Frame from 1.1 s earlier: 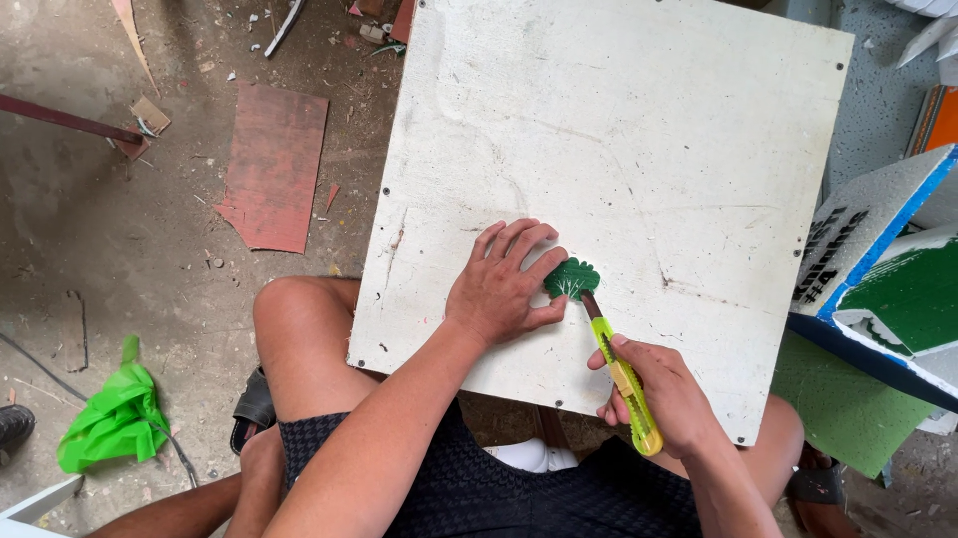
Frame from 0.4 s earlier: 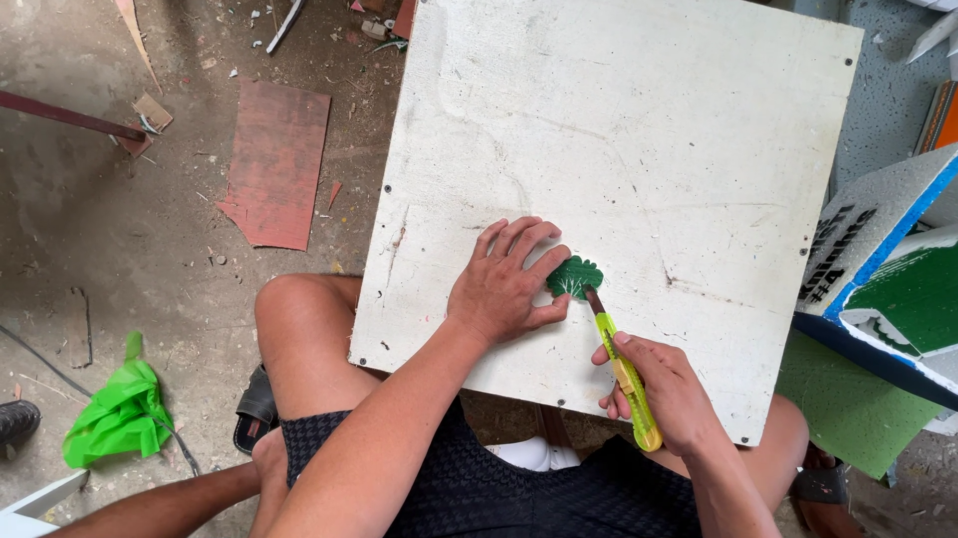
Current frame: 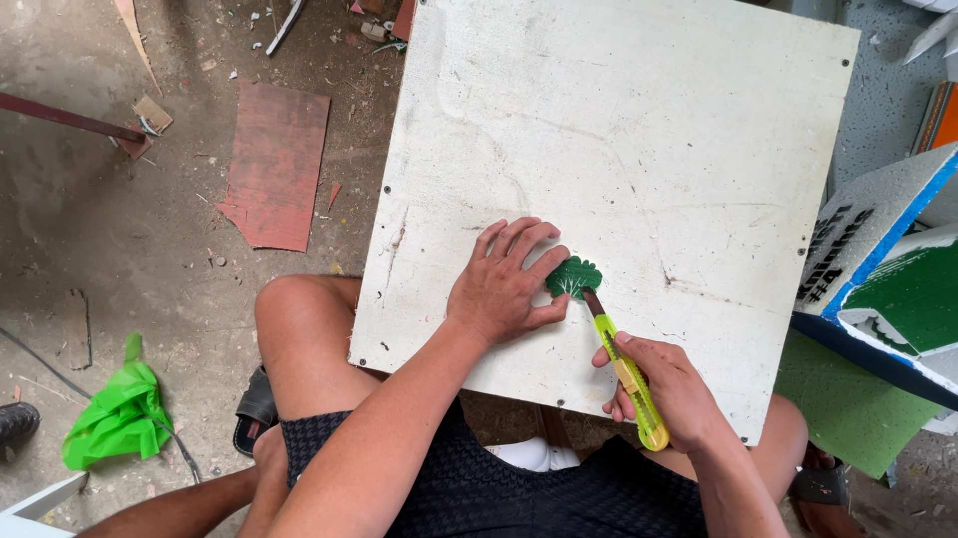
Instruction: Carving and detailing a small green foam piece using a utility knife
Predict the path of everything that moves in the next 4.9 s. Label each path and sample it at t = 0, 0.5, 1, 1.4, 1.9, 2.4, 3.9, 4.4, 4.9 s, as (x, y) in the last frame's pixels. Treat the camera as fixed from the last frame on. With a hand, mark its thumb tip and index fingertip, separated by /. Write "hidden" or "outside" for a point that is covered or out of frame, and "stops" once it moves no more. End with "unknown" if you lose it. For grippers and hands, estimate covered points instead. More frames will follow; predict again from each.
yellow-green utility knife: (626, 372) (626, 363) (635, 274) (634, 275) (633, 277) (612, 368) (624, 294) stops
left hand: (567, 296)/(565, 253) (569, 299)/(561, 253) (567, 296)/(569, 256) (568, 298)/(576, 280) (571, 298)/(584, 255) (571, 296)/(577, 252) (571, 298)/(579, 255) (566, 300)/(579, 282) (554, 300)/(569, 277)
right hand: (617, 333)/(592, 368) (636, 334)/(597, 351) (589, 291)/(603, 276) (588, 292)/(602, 278) (589, 292)/(605, 276) (612, 350)/(589, 342) (600, 285)/(612, 280) (597, 284)/(608, 285) (612, 281)/(613, 286)

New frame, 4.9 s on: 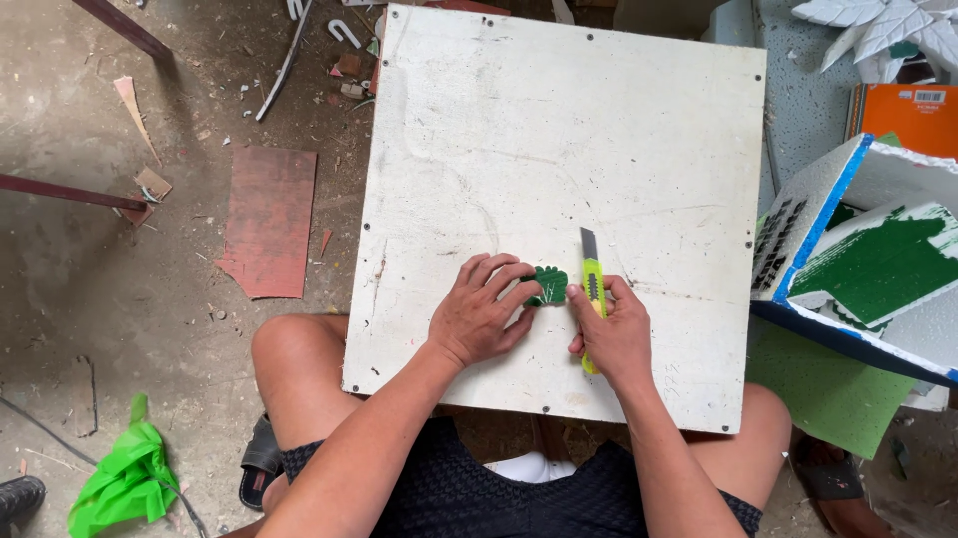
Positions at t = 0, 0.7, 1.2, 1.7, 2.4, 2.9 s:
yellow-green utility knife: (593, 297) (567, 363) (558, 364) stops
left hand: (530, 310)/(539, 288) (542, 307)/(536, 264) stops
right hand: (577, 287)/(580, 292) (577, 338)/(550, 351) (569, 341)/(545, 361) stops

